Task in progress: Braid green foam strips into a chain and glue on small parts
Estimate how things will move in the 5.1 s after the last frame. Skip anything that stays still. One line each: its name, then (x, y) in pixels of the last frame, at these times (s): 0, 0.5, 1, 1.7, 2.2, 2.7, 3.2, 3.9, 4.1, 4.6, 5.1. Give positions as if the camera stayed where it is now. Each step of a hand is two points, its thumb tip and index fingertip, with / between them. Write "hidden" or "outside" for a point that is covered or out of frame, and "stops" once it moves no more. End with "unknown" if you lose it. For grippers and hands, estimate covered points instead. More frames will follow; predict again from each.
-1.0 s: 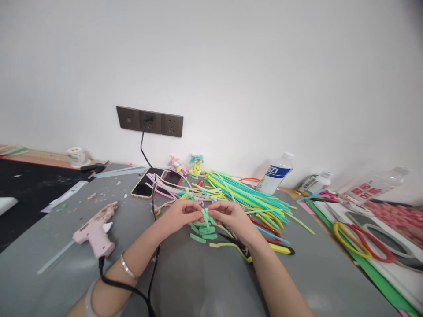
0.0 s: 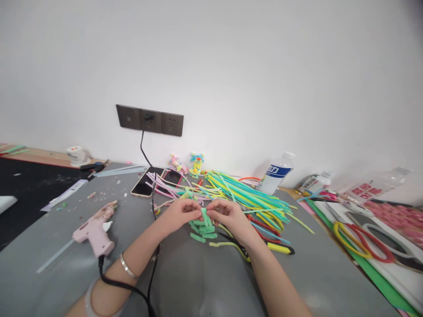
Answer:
short green fuzzy strip: (206, 216) (205, 215) (204, 215) (204, 213) (204, 212) (204, 213) (204, 212) (203, 205) stops
left hand: (205, 213)/(204, 217) (204, 213)/(203, 217) (205, 212)/(204, 216) (204, 209)/(203, 214) (204, 210)/(203, 213) (203, 210)/(204, 214) (202, 210)/(202, 215) (200, 205)/(201, 205) (200, 204)/(203, 203) (203, 207)/(203, 203) (199, 202)/(200, 201)
right hand: (204, 212)/(206, 212) (205, 213)/(206, 211) (204, 212)/(206, 211) (206, 208)/(203, 209) (204, 210)/(204, 209) (203, 210)/(204, 209) (203, 211)/(203, 209) (209, 206)/(209, 210) (211, 206)/(209, 211) (208, 208)/(207, 213) (206, 207)/(208, 202)

